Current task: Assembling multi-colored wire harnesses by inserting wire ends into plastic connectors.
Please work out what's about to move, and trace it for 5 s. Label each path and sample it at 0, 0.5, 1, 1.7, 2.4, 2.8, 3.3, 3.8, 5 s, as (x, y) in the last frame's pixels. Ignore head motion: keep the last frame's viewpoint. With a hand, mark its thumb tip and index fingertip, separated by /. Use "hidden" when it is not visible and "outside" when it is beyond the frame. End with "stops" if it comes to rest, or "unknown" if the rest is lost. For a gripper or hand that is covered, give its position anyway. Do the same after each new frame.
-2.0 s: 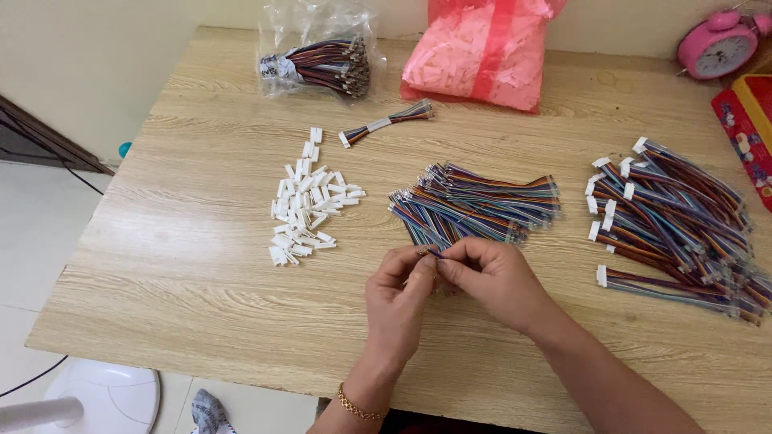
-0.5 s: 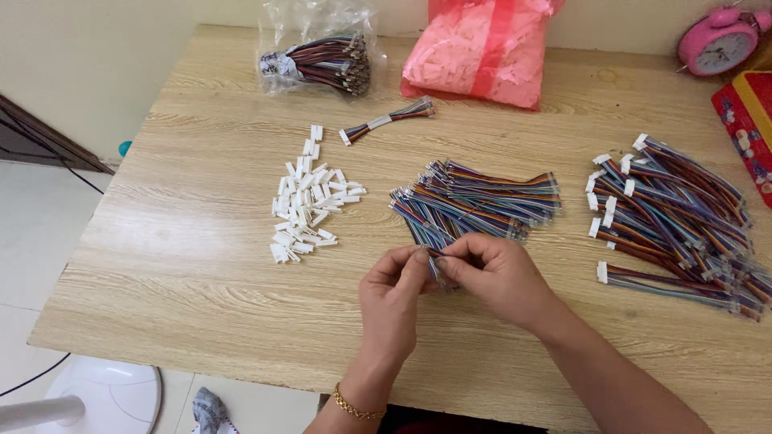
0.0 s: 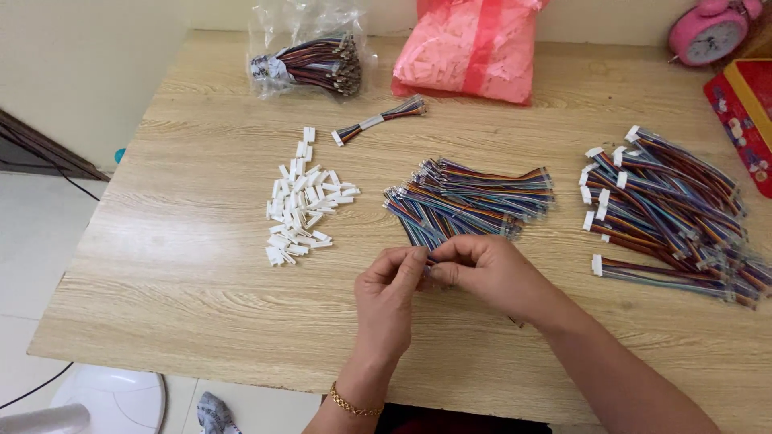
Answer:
multi-colored ribbon wire strip: (432, 262) (443, 270) (507, 328) (474, 301) (469, 232) (461, 225) (429, 232) (408, 226) (409, 235)
left hand: (418, 255)/(427, 257) (432, 262)/(439, 259) (443, 281)/(453, 283) (456, 292)/(471, 303) (455, 232)/(466, 234) (451, 230)/(457, 225) (416, 235)/(421, 230) (401, 233)/(402, 230) (393, 233)/(407, 228)
right hand: (435, 269)/(430, 267) (440, 268)/(438, 273) (454, 279)/(446, 289) (481, 305)/(477, 312) (477, 237)/(477, 240) (467, 231)/(466, 237) (436, 235)/(436, 239) (416, 234)/(419, 236) (414, 238)/(412, 242)

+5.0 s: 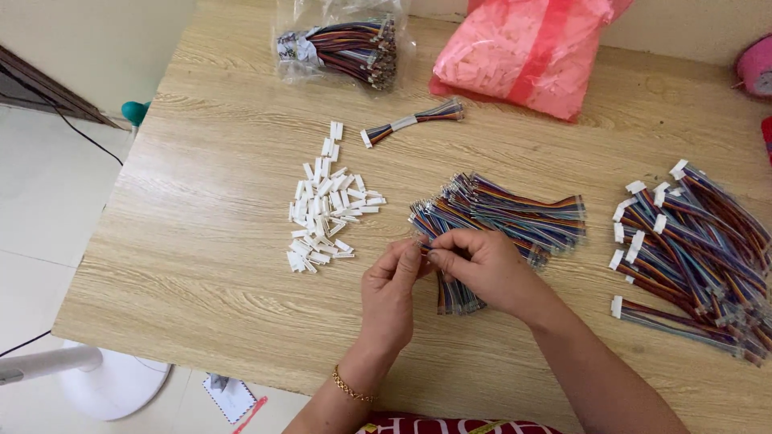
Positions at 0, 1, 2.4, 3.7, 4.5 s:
left hand: (412, 249)/(427, 243) (344, 248)/(342, 247) (417, 258)/(423, 260) (417, 259)/(424, 264) (404, 249)/(410, 235)
right hand: (434, 256)/(431, 258) (440, 248)/(438, 256) (444, 262)/(445, 264) (440, 265)/(442, 269) (444, 268)/(446, 275)

